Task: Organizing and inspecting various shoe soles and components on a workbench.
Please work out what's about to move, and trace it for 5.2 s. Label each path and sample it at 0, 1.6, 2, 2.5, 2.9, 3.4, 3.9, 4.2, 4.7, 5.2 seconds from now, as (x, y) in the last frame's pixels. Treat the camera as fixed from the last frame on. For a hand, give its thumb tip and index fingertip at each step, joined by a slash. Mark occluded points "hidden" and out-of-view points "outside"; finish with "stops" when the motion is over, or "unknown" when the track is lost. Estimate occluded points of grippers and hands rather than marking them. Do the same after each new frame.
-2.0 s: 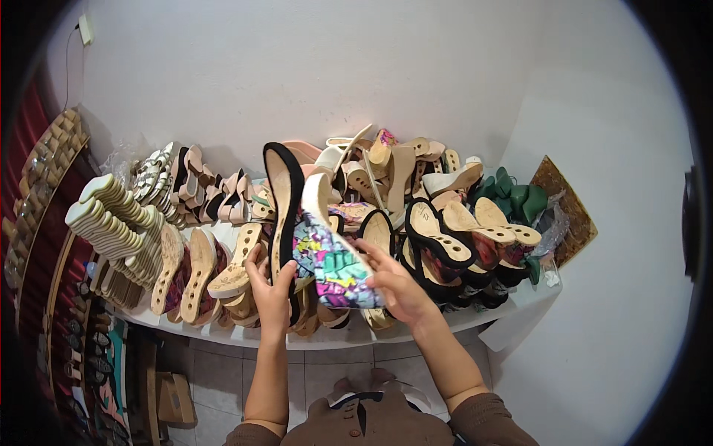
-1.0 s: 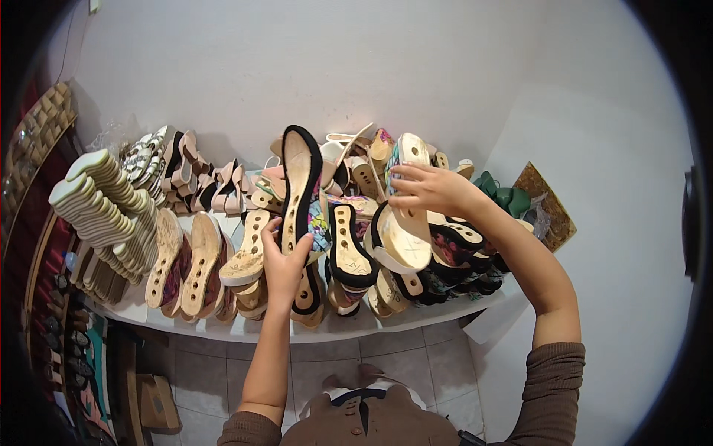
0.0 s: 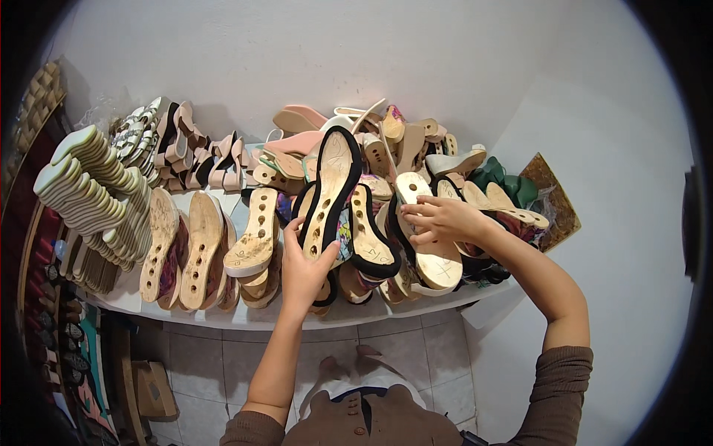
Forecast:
white-edged wedge sole with colorful print: (428, 232) (419, 241) (406, 240) (407, 236) (410, 241) (424, 243) (424, 240) (423, 235) (426, 226) (426, 226)
black-edged wedge sole with colorful print: (331, 197) (339, 194) (331, 202) (324, 203) (325, 202) (317, 204) (316, 207) (314, 205) (323, 201) (330, 200)
left hand: (334, 245)/(303, 220) (339, 245)/(309, 223) (331, 249)/(300, 229) (326, 252)/(295, 231) (325, 253)/(295, 231) (319, 255)/(287, 235) (321, 257)/(289, 236) (320, 257)/(287, 234) (329, 254)/(295, 229) (345, 261)/(304, 236)
right hand: (428, 227)/(416, 236) (400, 301)/(439, 283) (394, 281)/(422, 269) (391, 280)/(421, 268) (390, 284)/(422, 267) (397, 295)/(435, 277) (410, 287)/(431, 285) (414, 284)/(434, 281) (411, 291)/(452, 280) (345, 299)/(355, 258)

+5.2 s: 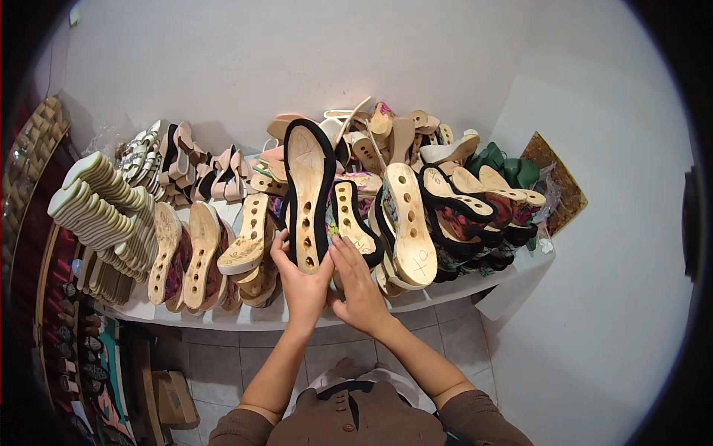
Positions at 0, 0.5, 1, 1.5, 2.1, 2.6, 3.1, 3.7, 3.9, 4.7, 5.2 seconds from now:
black-edged wedge sole with colorful print: (308, 196) (332, 193) (360, 197) (354, 203) stops
plain pinkish-tan sandal sole: hidden hidden hidden hidden hidden hidden hidden hidden hidden (377, 129) (279, 165)
left hand: (327, 253)/(287, 232) (331, 251)/(305, 220) (316, 239)/(297, 210) (331, 244)/(324, 212) (336, 250)/(334, 216) (333, 263)/(332, 241) (477, 303)/(484, 289) (563, 238)/(563, 227) (552, 174)/(544, 167) (449, 140)/(442, 148) (381, 130)/(369, 132)
right hand: (331, 290)/(332, 249) (336, 265)/(348, 235) (368, 230)/(386, 207) (356, 234)/(375, 212) (361, 226)/(378, 199) (391, 246)/(400, 216) (497, 288)/(497, 279) (560, 229)/(558, 224) (554, 178)/(551, 172) (469, 132)/(460, 134) (446, 114)/(437, 114)

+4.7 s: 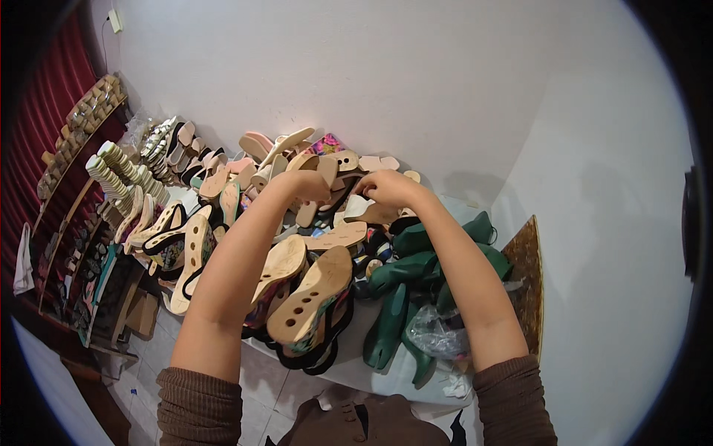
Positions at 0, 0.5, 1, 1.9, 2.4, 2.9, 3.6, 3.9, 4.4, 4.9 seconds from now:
pink floral wooden wedge sole marked with numbers: (324, 147) (324, 147) (322, 150) (315, 146) (311, 143) (291, 156) (207, 169) (225, 161) (247, 152) (252, 153)
pink floral wooden wedge sole: (343, 162) (343, 162) (343, 162) (343, 162) (343, 162) (343, 162) (343, 162) (343, 162) (343, 162) (320, 171)
wedge sandal with white strap: (371, 210) (371, 210) (372, 213) (367, 200) (385, 197) (407, 201) stops
plain pinkish-tan sandal sole: (301, 165) (222, 180) (213, 185) stops
left hand: (325, 198)/(324, 205) (282, 170)/(276, 169) (304, 180)/(297, 162) (302, 137)/(302, 130) (293, 128)/(289, 127) (274, 137)/(280, 126) (174, 156)/(177, 146) (197, 150)/(199, 143) (220, 149)/(216, 147) (229, 153)/(229, 145)
right hand: (368, 192)/(357, 192) (385, 160)/(379, 157) (364, 192)/(359, 192) (383, 226)/(363, 216) (404, 206)/(392, 199) (335, 186)/(338, 160) (325, 189)/(322, 180) (323, 189)/(321, 184) (312, 189)/(301, 178) (312, 195)/(315, 193)

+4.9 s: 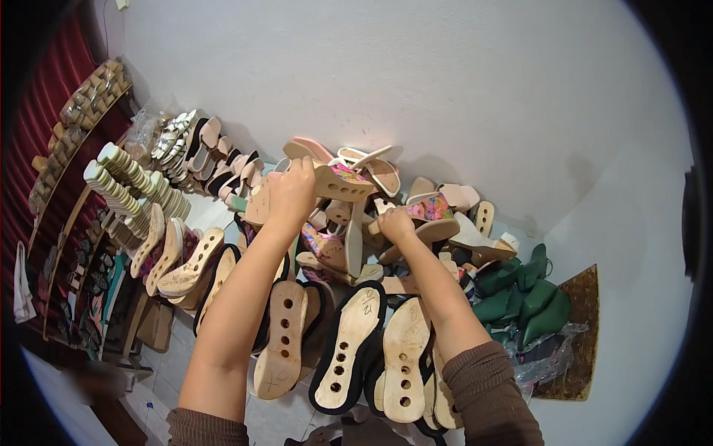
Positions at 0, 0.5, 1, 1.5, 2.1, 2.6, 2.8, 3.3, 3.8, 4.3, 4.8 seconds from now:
pink floral wooden wedge sole marked with numbers: (335, 182) (336, 174) (248, 216) (156, 211) (163, 173) (151, 196) (153, 207) (158, 217) (159, 231) (158, 233) (164, 225)
pink floral wooden wedge sole: (417, 209) (434, 180) (382, 226) (217, 185) (201, 161) (168, 210) (160, 232) (171, 252) (183, 266) (170, 270) (157, 264)
left hand: (303, 180)/(304, 169) (285, 169)/(278, 158) (208, 242)/(227, 235) (126, 238)/(145, 230) (142, 195)/(160, 191) (135, 209)/(152, 205) (138, 218)/(153, 214) (143, 231)/(155, 224) (142, 247)/(155, 236) (141, 249)/(153, 240) (144, 242)/(156, 231)
right hand: (384, 223)/(386, 220) (454, 172)/(461, 158) (433, 208)/(463, 210) (249, 148)/(327, 126) (235, 151)/(264, 159) (188, 234)/(211, 226) (181, 259)/(202, 249) (193, 288)/(206, 275) (203, 307)/(214, 289) (195, 307)/(200, 293) (183, 296)/(193, 288)

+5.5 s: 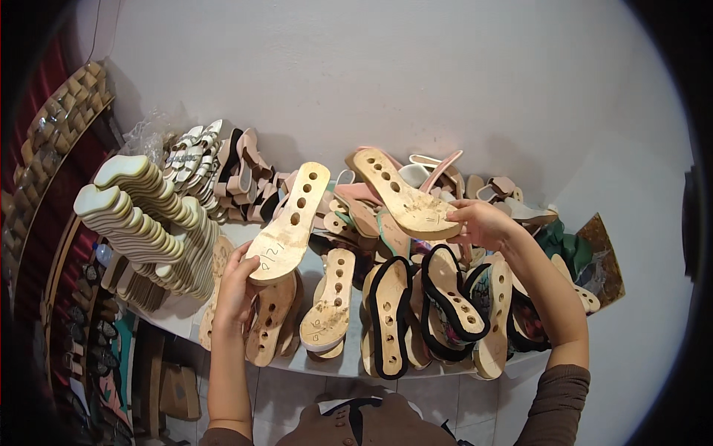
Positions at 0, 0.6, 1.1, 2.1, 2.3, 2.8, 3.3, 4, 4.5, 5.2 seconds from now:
pink floral wooden wedge sole marked with numbers: (290, 224) (293, 243) (310, 257) (345, 288) (353, 290) (359, 299) (353, 308) (363, 318) (391, 319) (408, 308)
pink floral wooden wedge sole: (403, 197) (384, 231) (388, 258) (471, 269) (468, 271) (473, 260) (462, 268) stops
left hand: (255, 258)/(257, 243) (262, 280)/(264, 266) (273, 292)/(277, 277) (304, 326)/(304, 303) (319, 331)/(315, 308) (328, 342)/(320, 318) (321, 352)/(316, 327) (332, 363)/(324, 338) (376, 374)/(357, 347) (368, 367)/(366, 345)
right hand: (448, 213)/(443, 209) (422, 241)/(409, 246) (418, 315)/(413, 297) (518, 316)/(501, 312) (526, 301)/(509, 306) (522, 292)/(506, 296) (509, 288)/(489, 296) (508, 309)/(506, 294) (406, 368)/(419, 342) (432, 340)/(422, 325)

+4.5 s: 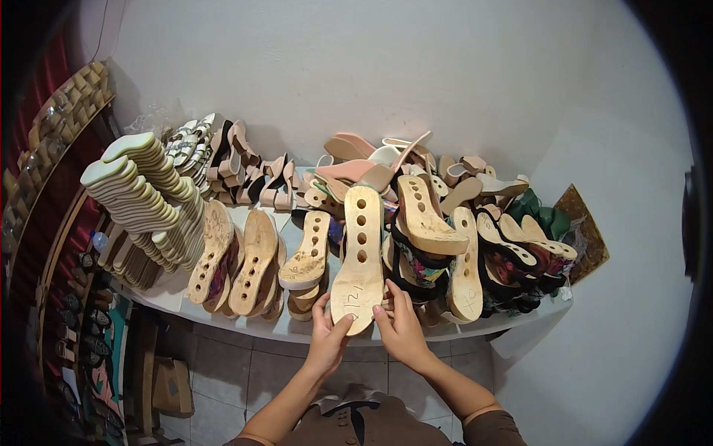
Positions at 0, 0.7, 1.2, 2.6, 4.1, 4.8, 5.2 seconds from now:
pink floral wooden wedge sole marked with numbers: (360, 260) (375, 258) (375, 256) (364, 254) stops
left hand: (349, 315)/(331, 294) (341, 308)/(340, 291) (340, 316)/(342, 302) (348, 321)/(350, 302) (347, 321)/(346, 302) (305, 347)/(305, 337) (210, 336)/(215, 332)
right hand: (377, 307)/(388, 281) (403, 285)/(394, 275) (403, 282)/(396, 273) (389, 287)/(394, 272) (388, 301)/(399, 282) (347, 350)/(353, 334) (256, 350)/(254, 335)

